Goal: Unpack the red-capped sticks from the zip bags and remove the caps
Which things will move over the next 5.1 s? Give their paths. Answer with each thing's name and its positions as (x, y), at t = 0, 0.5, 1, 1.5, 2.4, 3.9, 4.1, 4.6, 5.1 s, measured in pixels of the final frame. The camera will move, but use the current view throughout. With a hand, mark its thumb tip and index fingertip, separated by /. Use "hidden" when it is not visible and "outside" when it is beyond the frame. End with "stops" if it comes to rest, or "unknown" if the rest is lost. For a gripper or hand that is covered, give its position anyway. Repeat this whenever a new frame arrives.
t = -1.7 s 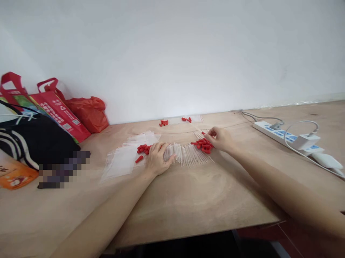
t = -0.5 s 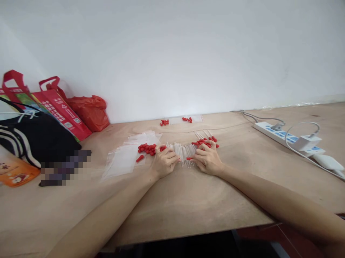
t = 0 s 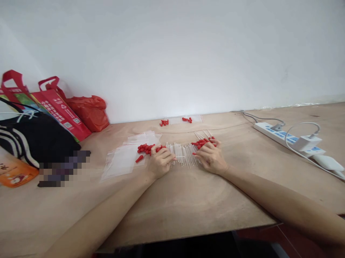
thin clear stick: (176, 158) (172, 146) hidden hidden hidden hidden hidden hidden hidden
small red cap: (195, 154) (211, 139) hidden hidden hidden hidden hidden hidden hidden
thin clear stick: hidden hidden hidden (210, 130) (183, 159) (165, 144) stops
small red cap: hidden hidden hidden hidden (190, 158) (214, 133) (218, 134) (216, 141) (218, 142)
left hand: (175, 157)/(174, 159) (172, 149)/(176, 144) (182, 163)/(179, 150) (181, 165)/(178, 150) (182, 158)/(181, 160) (161, 149)/(166, 142) (162, 149)/(167, 143) (171, 152)/(171, 148) (162, 148)/(166, 146)
right hand: (197, 155)/(197, 157) (214, 140)/(213, 141) (216, 136)/(219, 139) (210, 131)/(214, 135) (192, 159)/(193, 158) (216, 136)/(212, 134) (220, 136)/(220, 136) (218, 139)/(218, 142) (218, 138)/(218, 140)

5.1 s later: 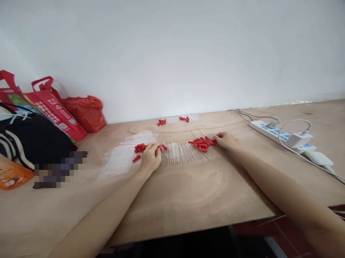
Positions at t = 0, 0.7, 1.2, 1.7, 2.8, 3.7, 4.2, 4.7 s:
thin clear stick: hidden (202, 129) (201, 129) (196, 134) (179, 157) (171, 151) hidden hidden
small red cap: hidden hidden (210, 138) (204, 143) (188, 157) (202, 149) (217, 135) (212, 138)
left hand: (158, 148)/(163, 146) (163, 154)/(161, 159) (162, 153)/(161, 157) (178, 153)/(175, 158) (176, 159)/(178, 156) (166, 153)/(168, 153) (183, 149)/(189, 146) (167, 161)/(165, 157)
right hand: (214, 137)/(215, 139) (206, 133)/(209, 137) (206, 139)/(208, 142) (201, 142)/(204, 146) (186, 160)/(185, 157) (198, 149)/(197, 150) (213, 136)/(214, 137) (212, 135)/(212, 140)

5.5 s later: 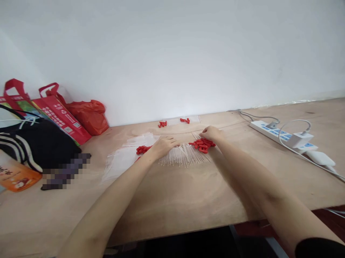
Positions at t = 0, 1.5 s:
red-capped clear stick: (200, 135) (188, 157)
left hand: (175, 145)/(178, 147) (178, 158)/(180, 158)
right hand: (201, 136)/(203, 136) (191, 160)/(191, 157)

